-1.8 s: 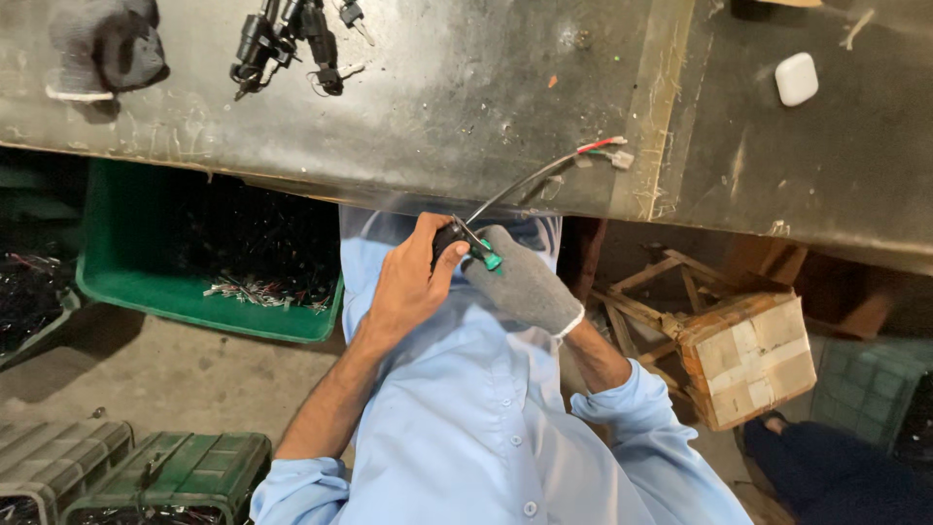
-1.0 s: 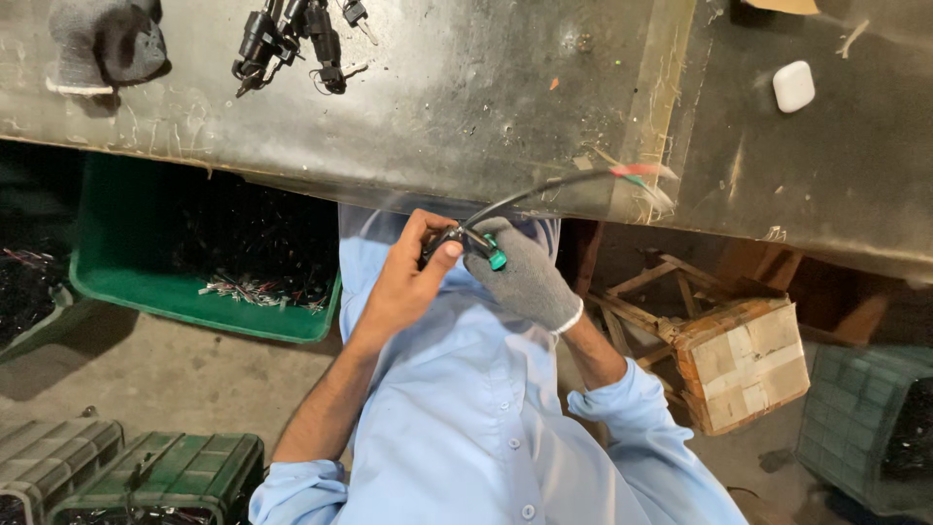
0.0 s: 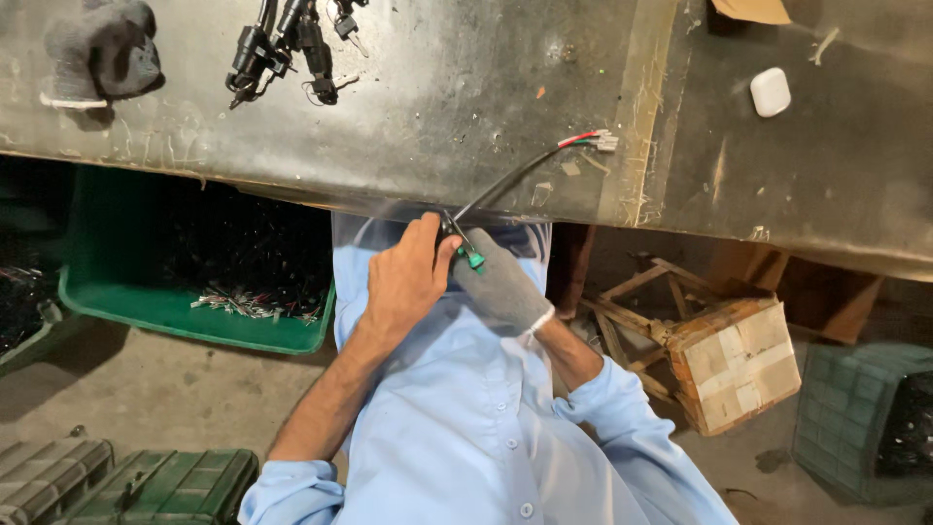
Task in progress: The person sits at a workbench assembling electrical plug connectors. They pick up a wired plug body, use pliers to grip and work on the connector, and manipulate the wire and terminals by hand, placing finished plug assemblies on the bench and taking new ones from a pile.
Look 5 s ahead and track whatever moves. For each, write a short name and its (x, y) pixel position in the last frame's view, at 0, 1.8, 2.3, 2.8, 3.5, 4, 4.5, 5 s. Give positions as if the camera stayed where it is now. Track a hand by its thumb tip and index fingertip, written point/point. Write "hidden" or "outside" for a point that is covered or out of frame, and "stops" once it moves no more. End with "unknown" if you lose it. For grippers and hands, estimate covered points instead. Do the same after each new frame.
green-handled pliers: (468, 249) (456, 265) (483, 257) (472, 254) (476, 252) (482, 256) (472, 243) (475, 251)
black wired ignition switch: (251, 52) (251, 52) (247, 90) (435, 243) (433, 245) (437, 251) (444, 230) (439, 238)
right hand: (455, 262)/(462, 247) (440, 277)/(451, 255) (460, 267)/(467, 250) (459, 269)/(476, 249) (463, 265)/(471, 247) stops

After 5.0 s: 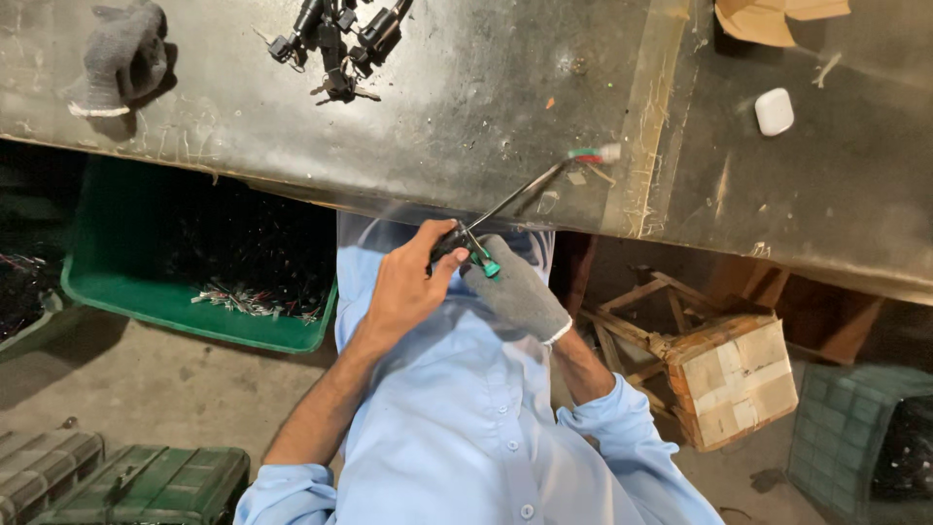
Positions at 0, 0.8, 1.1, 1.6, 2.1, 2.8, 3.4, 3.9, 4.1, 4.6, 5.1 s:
green-handled pliers: (481, 258) (474, 270) (490, 267) (486, 256) (477, 262) (480, 261) (482, 263) (481, 263) (483, 273) (506, 263) (474, 262)
black wired ignition switch: (332, 48) (332, 48) (325, 26) (444, 234) (442, 256) (442, 253) (446, 253) (291, 49) hidden hidden hidden
black wired ignition switch: (308, 17) (308, 17) (308, 17) (308, 17) (308, 17) (308, 17) (308, 17) (308, 17) (308, 17) (360, 127) (456, 252)
left hand: (460, 249)/(451, 228) (316, 36)/(272, 8) (341, 10)/(310, 5) (457, 235)/(440, 210) (457, 261)/(449, 241) (460, 255)/(453, 239) (459, 252)/(455, 245) (324, 55)/(296, 24) (323, 10)/outside (380, 128)/(369, 113) (460, 266)/(449, 244)
right hand: (469, 269)/(476, 251) (459, 283)/(466, 256) (476, 279)/(485, 256) (474, 270)/(485, 260) (464, 269)/(474, 251) (463, 266)/(471, 251) (471, 269)/(478, 252) (464, 276)/(468, 260) (467, 283)/(472, 267) (484, 272)/(486, 268) (463, 283)/(472, 274)

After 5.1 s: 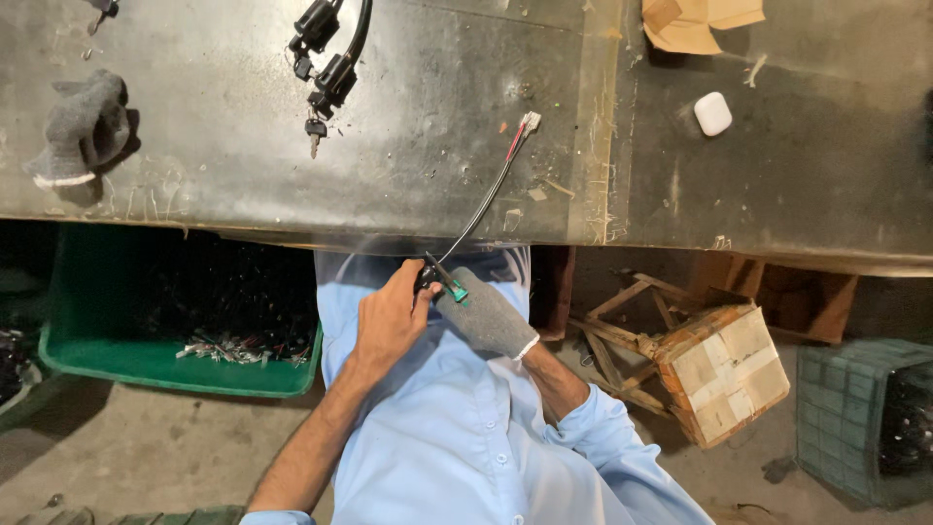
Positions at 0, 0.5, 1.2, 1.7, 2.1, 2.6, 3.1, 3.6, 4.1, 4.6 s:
green-handled pliers: (449, 283) (458, 285) (449, 285) (456, 286) (451, 280) (449, 277) (452, 281) (474, 273) (468, 280) (442, 277)
black wired ignition switch: (426, 276) (405, 279) (417, 271) (409, 281) (414, 271) (420, 260) (383, 244) (205, 27) (205, 27) hidden
black wired ignition switch: (335, 79) (335, 79) (335, 79) (335, 79) (335, 79) (335, 79) (335, 79) (338, 77) (402, 254) (413, 271)
left hand: (434, 288)/(421, 268) (426, 285)/(410, 261) (431, 280)/(413, 260) (426, 280)/(426, 271) (429, 274)/(418, 264) (435, 274)/(419, 254) (393, 247)/(389, 227) (364, 87)/(314, 34) (426, 250)/(395, 221) (424, 275)/(409, 260)
right hand: (440, 305)/(449, 295) (447, 306)/(455, 288) (437, 298)/(450, 285) (443, 295)/(450, 277) (437, 286)/(446, 274) (438, 290)/(445, 280) (437, 293)/(441, 270) (454, 283)/(457, 271) (451, 295)/(459, 290) (433, 298)/(434, 289)

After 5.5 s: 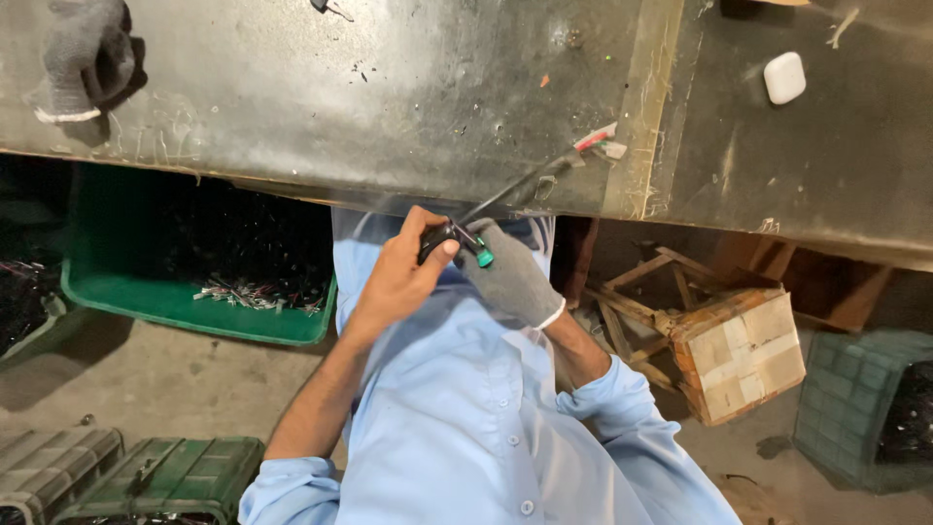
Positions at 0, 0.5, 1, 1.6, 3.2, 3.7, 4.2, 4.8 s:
green-handled pliers: (475, 248) (476, 250) (479, 253) (480, 255) (504, 262) (478, 246) (481, 253) (475, 245)
black wired ignition switch: (436, 241) (445, 238) (437, 248) (440, 254) outside hidden hidden hidden
left hand: (455, 242)/(444, 227) (457, 243)/(439, 227) (449, 243)/(449, 244) (440, 239)/(441, 253) unknown
right hand: (466, 256)/(471, 237) (462, 262)/(471, 247) (463, 265)/(468, 243) (466, 265)/(469, 246) (485, 266)/(488, 240) (465, 262)/(474, 242) (465, 261)/(471, 244) (462, 254)/(473, 243)

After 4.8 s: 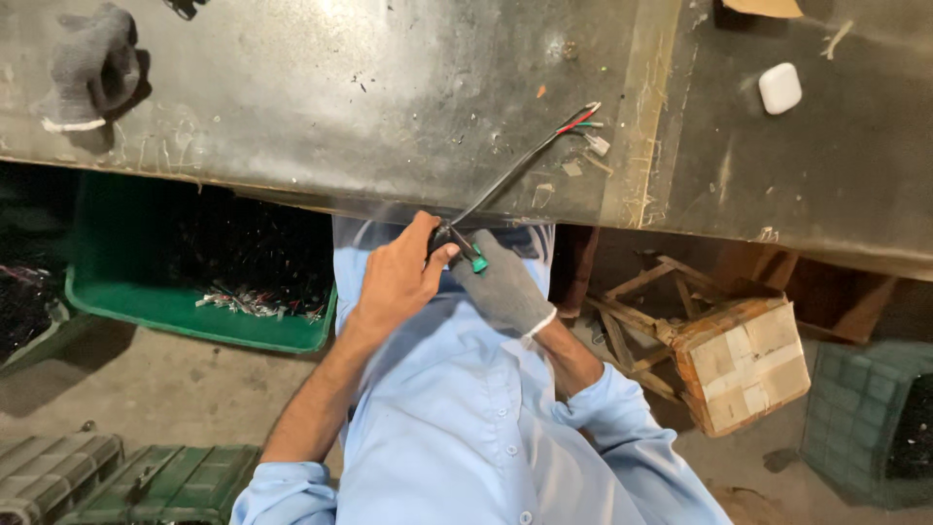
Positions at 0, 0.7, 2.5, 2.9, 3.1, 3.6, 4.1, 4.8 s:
green-handled pliers: (471, 254) (474, 255) (472, 273) (475, 278) (474, 279) (489, 255) (472, 254) (471, 251)
black wired ignition switch: hidden hidden outside (345, 27) (377, 50) stops
black wired ignition switch: hidden hidden hidden hidden outside (433, 241) (436, 241) (440, 236)
right hand: (459, 263)/(469, 251) (466, 266)/(476, 248) (456, 291)/(464, 268) (459, 295)/(466, 274) (460, 296)/(466, 277) (471, 270)/(481, 262) (459, 269)/(466, 253) (457, 261)/(470, 247)

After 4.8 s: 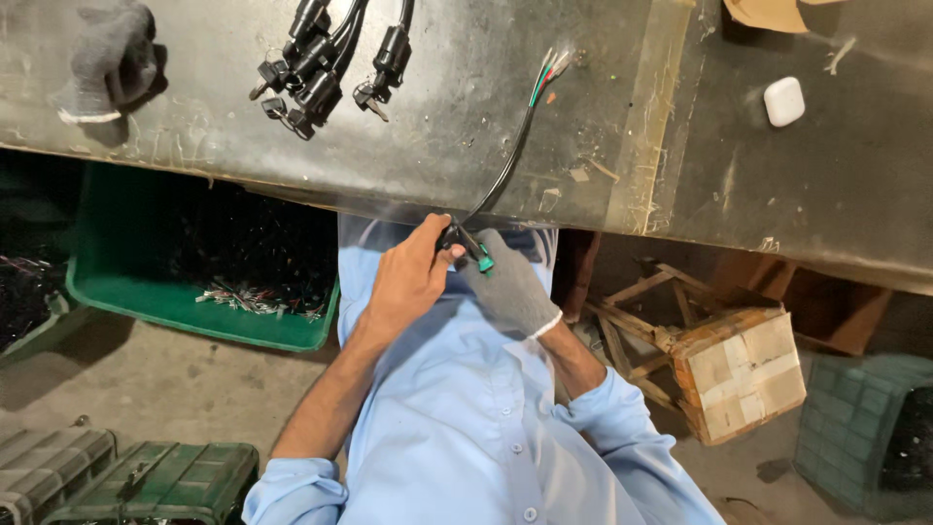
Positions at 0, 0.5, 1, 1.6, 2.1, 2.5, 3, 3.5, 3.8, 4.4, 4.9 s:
green-handled pliers: (478, 254) (481, 259) (474, 259) (482, 251) (486, 273) (489, 256) (476, 260) (475, 255) (477, 259) stops
black wired ignition switch: (308, 19) (308, 19) (308, 19) (308, 19) outside (402, 188) (442, 258) (447, 244) (438, 257) stops
left hand: (458, 248)/(448, 228) (465, 250)/(454, 221) (439, 246)/(443, 231) (258, 186)/(194, 179) outside (425, 182)/(390, 140) (433, 254)/(448, 253) (470, 260)/(447, 227) (458, 263)/(453, 243) (464, 267)/(449, 235) (457, 257)/(455, 247)
right hand: (464, 263)/(476, 249) (463, 270)/(470, 258) (461, 272)/(467, 246) (463, 267)/(470, 236) (469, 293)/(491, 279) (477, 274)/(485, 258) (469, 268)/(467, 246) (462, 275)/(476, 257) (469, 271)/(469, 241) (468, 283)/(473, 254) (465, 272)/(468, 252)

